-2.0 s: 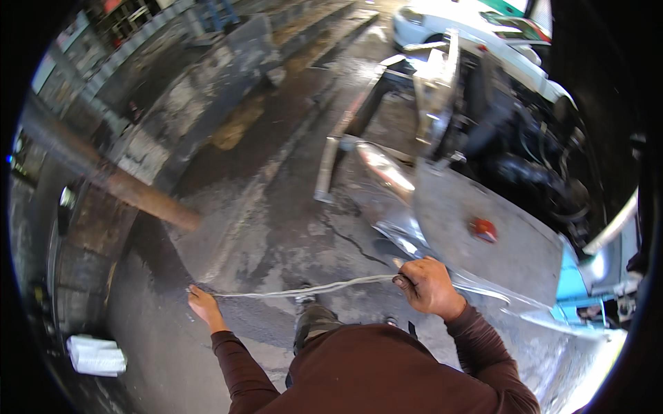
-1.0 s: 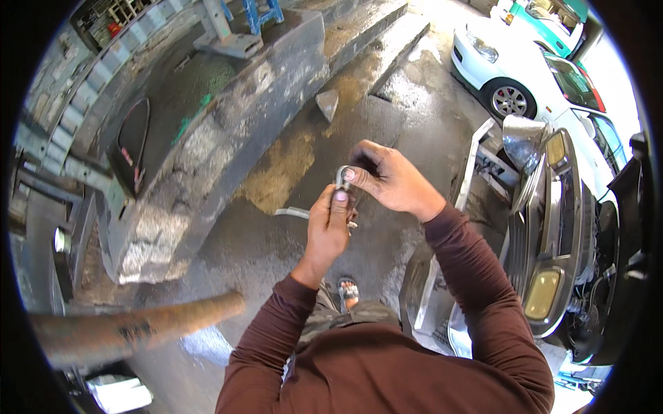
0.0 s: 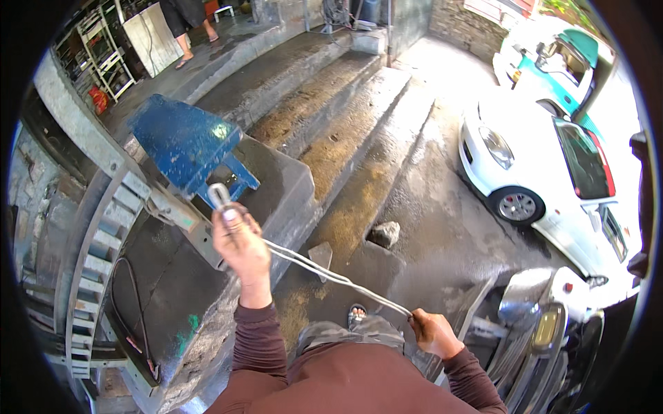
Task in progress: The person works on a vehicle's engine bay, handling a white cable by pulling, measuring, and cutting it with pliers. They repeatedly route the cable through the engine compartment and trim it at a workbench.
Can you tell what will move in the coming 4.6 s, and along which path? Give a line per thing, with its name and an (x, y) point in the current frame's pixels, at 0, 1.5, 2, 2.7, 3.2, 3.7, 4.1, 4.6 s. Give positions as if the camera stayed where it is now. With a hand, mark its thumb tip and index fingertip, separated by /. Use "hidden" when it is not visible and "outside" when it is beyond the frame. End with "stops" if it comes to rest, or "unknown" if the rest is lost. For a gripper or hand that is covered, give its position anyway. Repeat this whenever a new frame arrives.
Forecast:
white cable: (316, 268) (270, 174) (216, 91) (184, 24) outside outside outside outside
left hand: (228, 206)/(239, 206) (249, 159)/(253, 168) (208, 89)/(211, 91) (186, 22)/(186, 24) outside outside outside outside/(166, 0)
right hand: (411, 321)/(416, 322) (328, 58)/(329, 61) (347, 76)/(345, 82) (262, 20)/(263, 22) (263, 4)/(264, 6) outside (169, 9)/(162, 10) (165, 8)/(162, 11)

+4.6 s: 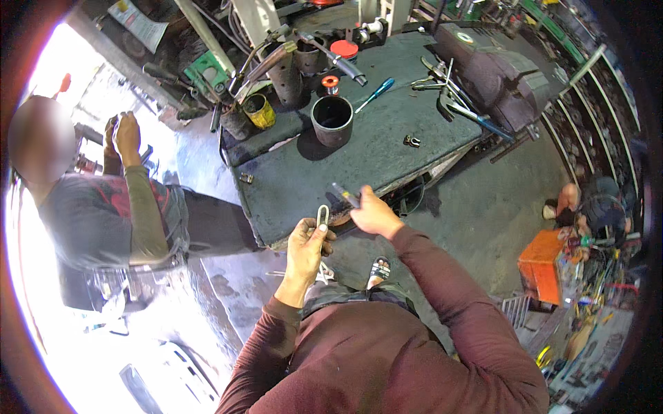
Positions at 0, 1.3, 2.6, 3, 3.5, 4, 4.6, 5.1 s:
white cable: (321, 236) (377, 202) (522, 194) (557, 176) (567, 139) (561, 113) (558, 99) (558, 98)
yellow-and-black cutting pliers: (349, 198) (398, 229) (538, 240) (579, 181) (582, 130) (568, 100) (560, 94) (557, 93)
left hand: (324, 224)/(324, 226) (373, 204)/(382, 196) (535, 188)/(532, 192) (565, 170)/(563, 174) (574, 135)/(572, 140) (563, 109)/(562, 111) (555, 83)/(554, 87) (554, 82)/(553, 86)
right hand: (359, 209)/(360, 195) (407, 242)/(390, 234) (529, 250)/(528, 245) (571, 185)/(571, 179) (577, 140)/(573, 134) (566, 108)/(563, 98) (563, 103)/(557, 100) (560, 102)/(555, 98)

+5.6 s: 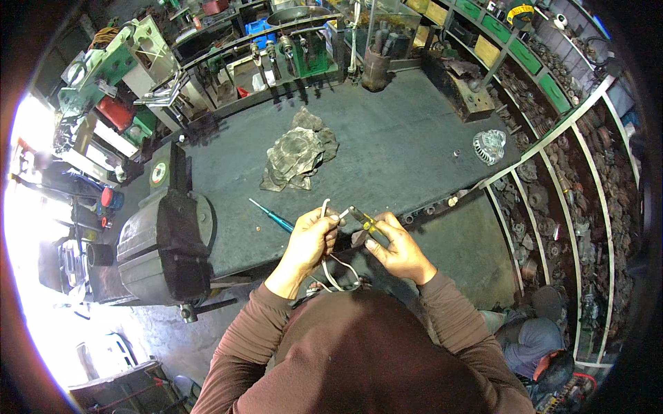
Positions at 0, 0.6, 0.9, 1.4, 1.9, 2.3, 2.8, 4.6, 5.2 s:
white cable: (325, 259) (322, 267) (317, 272) (296, 283) (317, 285) (271, 282) (264, 316) (148, 388) outside
yellow-and-black cutting pliers: (368, 226) (361, 230) (354, 233) (360, 262) (358, 258) (348, 265) (304, 288) (134, 359) outside
left hand: (335, 217)/(339, 221) (334, 224)/(335, 228) (330, 230)/(327, 234) (341, 253)/(335, 252) (334, 252)/(335, 258) (325, 261)/(319, 256) (276, 291)/(279, 296) (132, 371)/(134, 370) outside
right hand: (367, 245)/(367, 228) (362, 253)/(361, 233) (353, 252)/(353, 235) (360, 276)/(364, 281) (351, 267)/(353, 256) (348, 284)/(351, 280) (304, 299)/(305, 290) (139, 360)/(135, 361) outside/(180, 410)

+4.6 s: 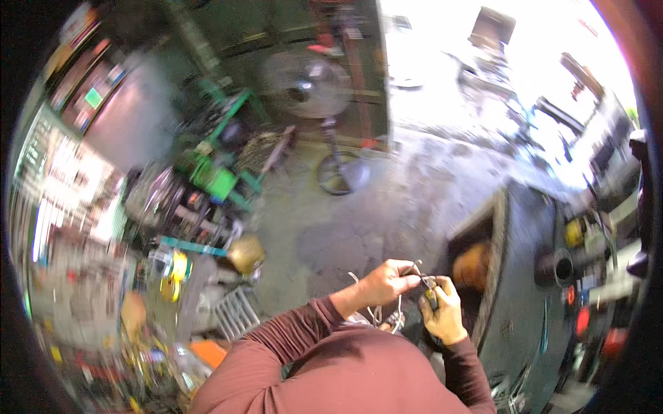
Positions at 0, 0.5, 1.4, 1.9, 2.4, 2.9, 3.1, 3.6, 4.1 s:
white cable: (378, 300) (251, 292) (183, 288) (210, 307) (240, 293) (273, 276) (263, 277) (307, 268) (388, 236)
yellow-and-black cutting pliers: (430, 294) (312, 264) (187, 255) (123, 171) (119, 183) (106, 182) (103, 205) (208, 294) (339, 362)
yellow-and-black needle-nose pliers: hidden (108, 188) (108, 188) (108, 188) (108, 188) (110, 195) (111, 218) (228, 288) (354, 343)
left hand: (416, 291)/(416, 294) (290, 265)/(283, 265) (179, 280)/(179, 285) (196, 312)/(198, 317) (259, 312)/(268, 312) (280, 290)/(291, 289) (265, 292)/(275, 291) (333, 278)/(331, 276) (434, 228)/(432, 228)
right hand: (424, 306)/(426, 295) (313, 274)/(323, 277) (190, 253)/(192, 253) (122, 188)/(126, 183) (120, 194)/(120, 190) (109, 186)/(108, 188) (109, 208)/(108, 213) (214, 287)/(214, 292) (336, 348)/(338, 350)

